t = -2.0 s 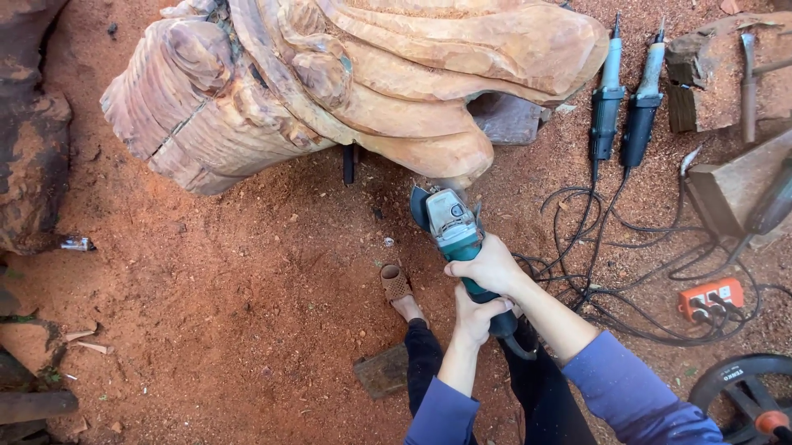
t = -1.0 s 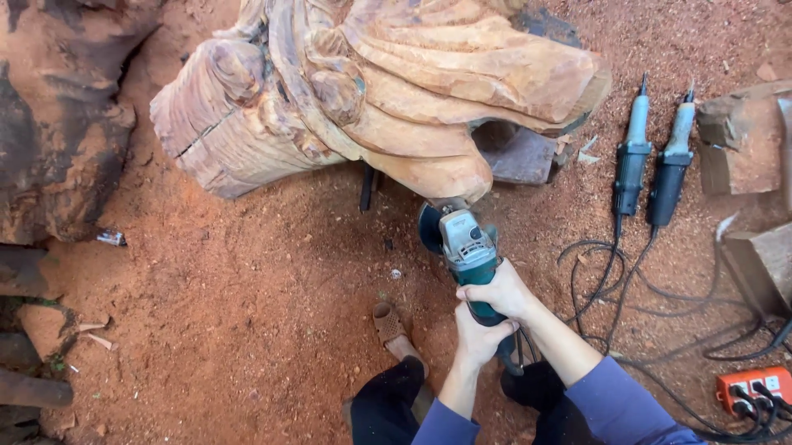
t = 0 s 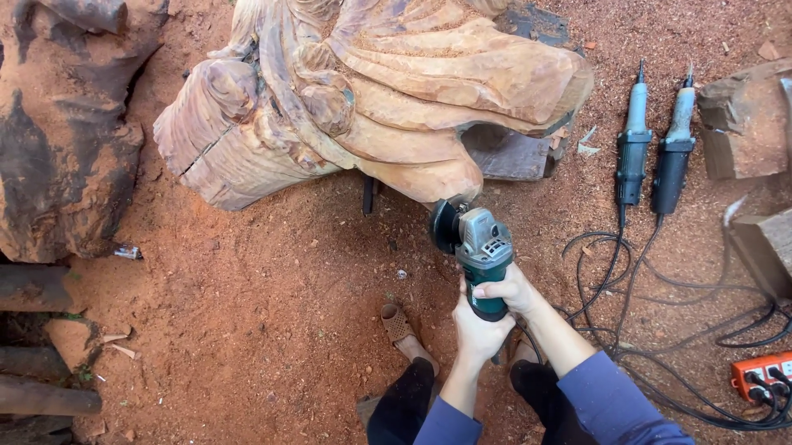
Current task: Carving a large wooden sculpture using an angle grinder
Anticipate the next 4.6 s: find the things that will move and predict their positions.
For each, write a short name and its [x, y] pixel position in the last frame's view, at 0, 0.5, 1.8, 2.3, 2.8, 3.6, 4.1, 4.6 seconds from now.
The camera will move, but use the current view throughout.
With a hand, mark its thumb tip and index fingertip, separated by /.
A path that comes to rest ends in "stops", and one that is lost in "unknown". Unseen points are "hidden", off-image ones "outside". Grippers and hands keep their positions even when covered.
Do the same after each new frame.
teal and silver angle grinder: [484, 257] [464, 266] [457, 259] [469, 260] [478, 267] [494, 274] [511, 279] [524, 290]
left hand: [512, 314]/[486, 279] [509, 336]/[492, 306] [497, 319]/[480, 300] [514, 318]/[495, 302] [513, 328]/[493, 294] [526, 337]/[499, 298] [538, 345]/[510, 302] [548, 357]/[517, 324]
right hand: [481, 294]/[464, 263] [448, 306]/[457, 282] [438, 293]/[446, 271] [455, 301]/[460, 274] [472, 304]/[464, 276] [493, 316]/[478, 286] [509, 323]/[489, 289] [525, 340]/[499, 296]

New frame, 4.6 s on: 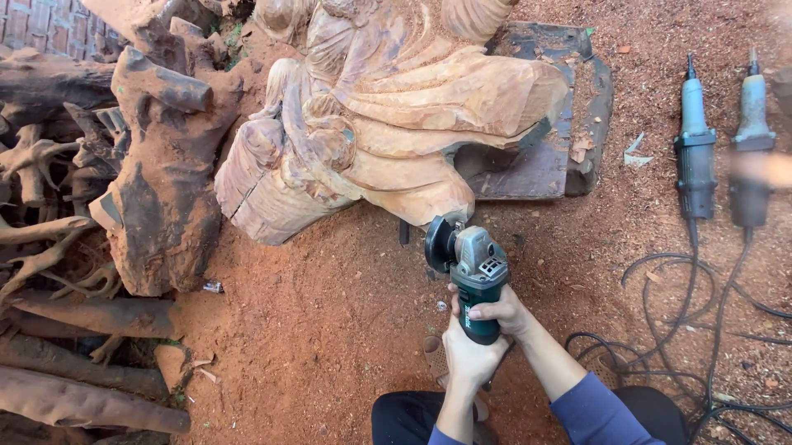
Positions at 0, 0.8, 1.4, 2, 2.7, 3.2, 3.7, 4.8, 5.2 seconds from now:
teal and silver angle grinder: [478, 273] [454, 326] [443, 320] [452, 316] [468, 325] [464, 324] [461, 322] [460, 316] [451, 344]
left hand: [503, 335]/[478, 307] [499, 376]/[477, 336] [486, 379]/[477, 348] [499, 372]/[480, 349] [501, 383]/[482, 351] [499, 384]/[481, 353] [498, 382]/[485, 355] [503, 379]/[486, 355] [499, 407]/[489, 368]
right hand: [475, 315]/[455, 279] [452, 357]/[450, 332] [440, 353]/[437, 336] [439, 359]/[446, 340] [461, 362]/[455, 342] [457, 360]/[453, 339] [454, 360]/[450, 336] [446, 356]/[453, 330] [449, 379]/[446, 356]

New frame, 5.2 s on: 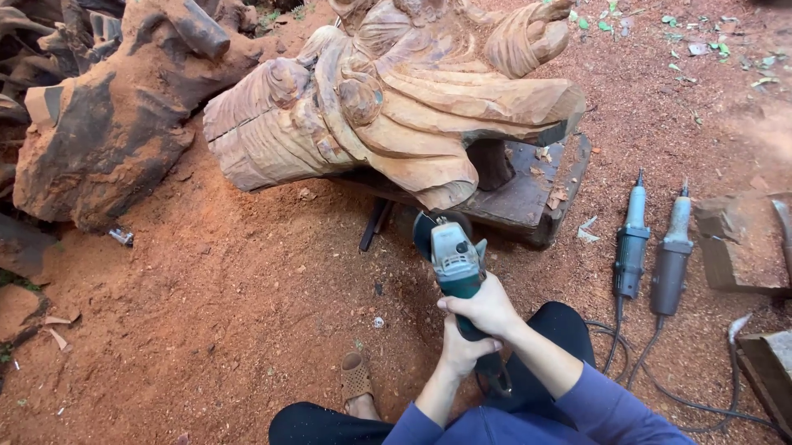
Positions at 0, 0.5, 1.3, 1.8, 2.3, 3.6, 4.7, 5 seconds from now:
teal and silver angle grinder: [457, 271] [447, 249] [449, 247] [453, 244] [455, 243] [451, 256] [451, 255] [405, 274]
left hand: [495, 345]/[490, 305] [489, 324]/[480, 290] [486, 321]/[477, 289] [487, 316]/[477, 284] [494, 316]/[474, 291] [498, 327]/[480, 303] [469, 317]/[454, 293] [450, 330]/[430, 310]
right hand: [447, 305]/[447, 285] [436, 283]/[440, 267] [439, 281]/[439, 264] [444, 279]/[443, 261] [434, 281]/[445, 256] [435, 294]/[446, 278] [431, 288]/[434, 259] [387, 306]/[399, 293]

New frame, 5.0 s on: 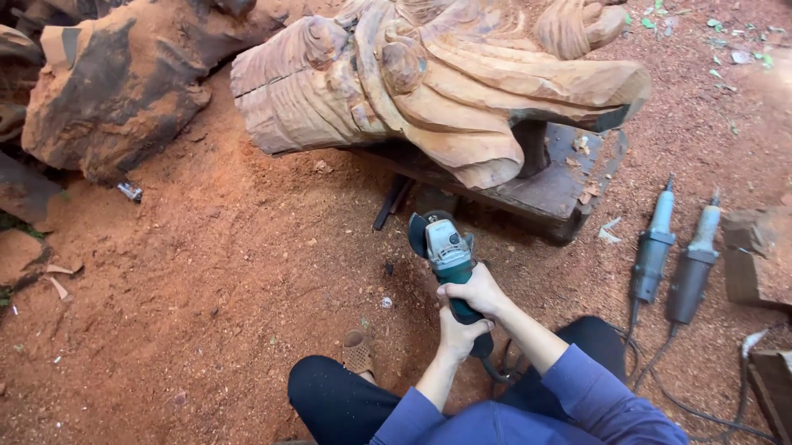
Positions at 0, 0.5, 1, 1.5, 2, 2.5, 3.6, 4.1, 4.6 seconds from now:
teal and silver angle grinder: [452, 261] [435, 213] [444, 213] [436, 208] [429, 208] [434, 206] [467, 227] [456, 226] [465, 233]
left hand: [494, 324]/[472, 301] [466, 270]/[452, 251] [460, 259]/[448, 237] [454, 256]/[444, 238] [450, 257]/[441, 240] [446, 252]/[437, 230] [469, 267]/[461, 243] [468, 272]/[462, 253] [475, 280]/[467, 259]
right hand: [433, 292]/[445, 279] [419, 242]/[428, 229] [419, 245]/[427, 226] [413, 235]/[426, 211] [410, 234]/[420, 215] [410, 234]/[419, 214] [440, 252]/[452, 229] [430, 252]/[441, 232] [434, 262]/[447, 244]

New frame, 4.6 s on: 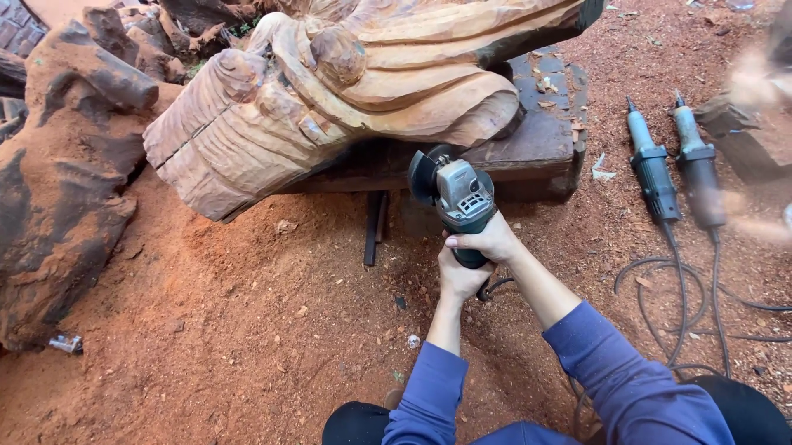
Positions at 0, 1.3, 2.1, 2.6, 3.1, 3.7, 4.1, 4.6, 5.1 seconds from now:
teal and silver angle grinder: [465, 205] [476, 208] [498, 198] [491, 214] [502, 212] [490, 217] [486, 216] [477, 166] [400, 77]
left hand: [499, 258]/[478, 238] [528, 269]/[508, 239] [535, 268]/[516, 249] [519, 267]/[498, 251] [528, 262]/[506, 243] [531, 268]/[518, 250] [529, 263]/[518, 259] [493, 215]/[473, 195] [427, 129]/[411, 118]
right hand: [443, 252]/[450, 225] [457, 246]/[469, 220] [478, 240]/[481, 218] [478, 259]/[481, 236] [485, 262]/[486, 235] [476, 262]/[478, 238] [471, 258]/[474, 233] [463, 199]/[462, 180] [374, 79]/[390, 84]

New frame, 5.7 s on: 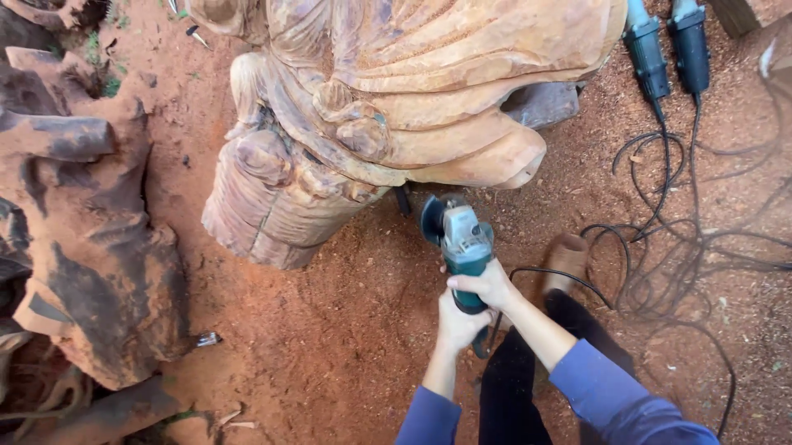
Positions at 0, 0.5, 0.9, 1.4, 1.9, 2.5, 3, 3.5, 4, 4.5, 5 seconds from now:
teal and silver angle grinder: [467, 251] [436, 244] [435, 235] [434, 232] [458, 235] [481, 234] [477, 236] [485, 235] [408, 240] [353, 190] [364, 175]
left hand: [493, 317]/[475, 294] [472, 292]/[448, 271] [462, 290]/[438, 265] [460, 285]/[438, 261] [479, 285]/[457, 258] [497, 292]/[478, 262] [493, 298]/[477, 268] [497, 296]/[480, 269] [436, 310]/[429, 283] [393, 258]/[378, 231] [394, 237]/[378, 215]
right hand: [439, 287]/[450, 254] [418, 280]/[424, 255] [411, 265]/[421, 241] [411, 264]/[422, 241] [432, 271]/[442, 248] [449, 270]/[462, 243] [447, 269]/[460, 244] [452, 268]/[465, 244] [394, 270]/[399, 253] [331, 223]/[347, 208] [344, 213]/[360, 190]

